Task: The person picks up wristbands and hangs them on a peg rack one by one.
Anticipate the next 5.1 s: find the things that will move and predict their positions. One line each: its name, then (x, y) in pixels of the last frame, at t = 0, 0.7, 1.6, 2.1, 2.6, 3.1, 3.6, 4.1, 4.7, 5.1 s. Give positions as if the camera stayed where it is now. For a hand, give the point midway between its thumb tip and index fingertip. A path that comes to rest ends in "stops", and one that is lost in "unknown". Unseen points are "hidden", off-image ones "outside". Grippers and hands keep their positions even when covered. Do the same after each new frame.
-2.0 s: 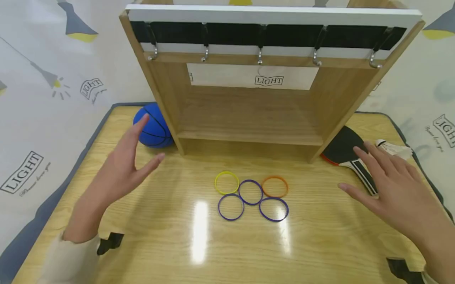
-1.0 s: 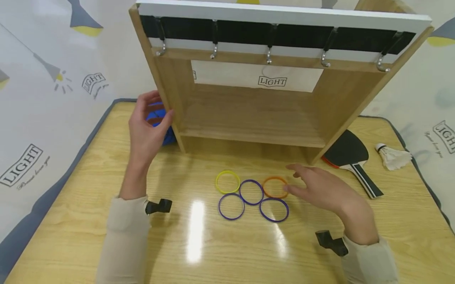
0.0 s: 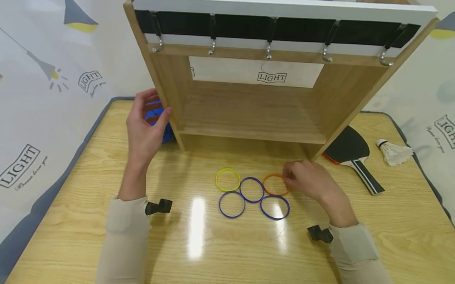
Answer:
orange wristband: (276, 185) (274, 182) (272, 177) (234, 164) (168, 92) (159, 67) (164, 68) stops
right hand: (282, 178) (278, 172) (273, 171) (244, 158) (195, 92) (183, 69) (188, 73) (230, 112) (283, 182) (282, 193)

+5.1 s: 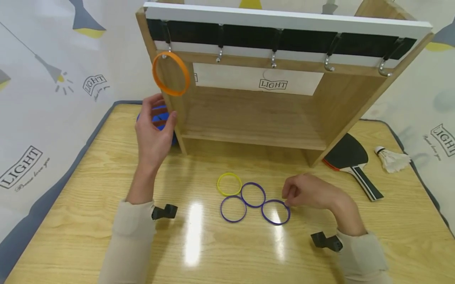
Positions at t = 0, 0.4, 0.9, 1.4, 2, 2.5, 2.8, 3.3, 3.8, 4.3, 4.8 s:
blue wristband: (276, 212) (276, 213) (280, 214) (279, 215) (278, 215) (242, 166) (224, 108) (218, 71) (219, 74) stops
right hand: (283, 198) (281, 200) (285, 199) (280, 200) (279, 203) (258, 160) (247, 110) (241, 80) (241, 81) (241, 89) (252, 120)

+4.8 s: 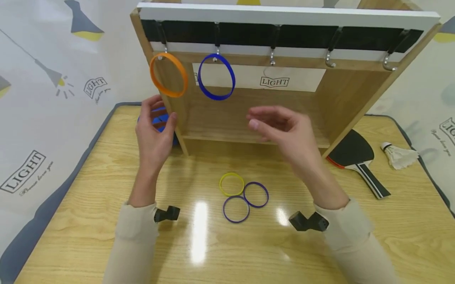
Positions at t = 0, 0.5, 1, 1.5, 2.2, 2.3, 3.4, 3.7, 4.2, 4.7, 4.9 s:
blue wristband: (256, 195) (256, 195) (256, 195) (256, 194) (262, 193) (264, 193) (270, 191) (270, 190) (262, 165) (267, 78) (271, 71)
right hand: (251, 120) (267, 180) (265, 185) (263, 185) (267, 183) (269, 183) (271, 183) (271, 184) (272, 160) (291, 87) (292, 81)

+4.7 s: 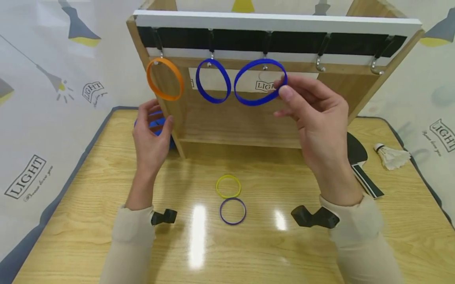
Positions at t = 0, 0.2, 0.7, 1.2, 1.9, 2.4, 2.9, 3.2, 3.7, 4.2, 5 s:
yellow wristband: (228, 187) (228, 187) (228, 187) (228, 187) (228, 187) (228, 187) (228, 187) (229, 186) (228, 186) (226, 187) (220, 193)
right hand: (283, 90) (284, 85) (280, 91) (276, 107) (243, 167) (241, 181) (240, 184) (239, 184) (238, 182) (237, 179) (226, 187)

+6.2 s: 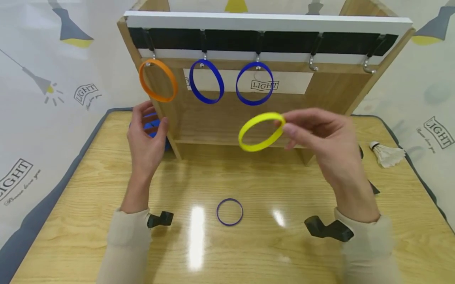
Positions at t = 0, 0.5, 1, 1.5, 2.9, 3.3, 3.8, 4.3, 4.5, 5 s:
yellow wristband: (262, 132) (318, 77) (311, 83) (306, 84) stops
blue wristband: (230, 212) (230, 212) (230, 212) (230, 212) (230, 212) (229, 212) (238, 209) (238, 214) (239, 213) (249, 188)
right hand: (283, 125) (337, 85) (328, 90) (317, 103) (237, 201) (239, 199) (241, 195) (239, 205) (240, 204) (258, 180)

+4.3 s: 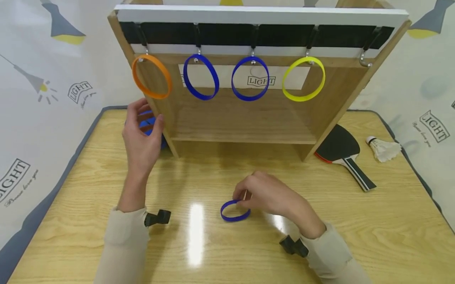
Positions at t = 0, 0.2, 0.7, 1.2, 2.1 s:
blue wristband: (235, 211) (236, 210) (246, 185) (303, 122) (358, 79)
right hand: (237, 202) (237, 201) (254, 177) (323, 117) (372, 83)

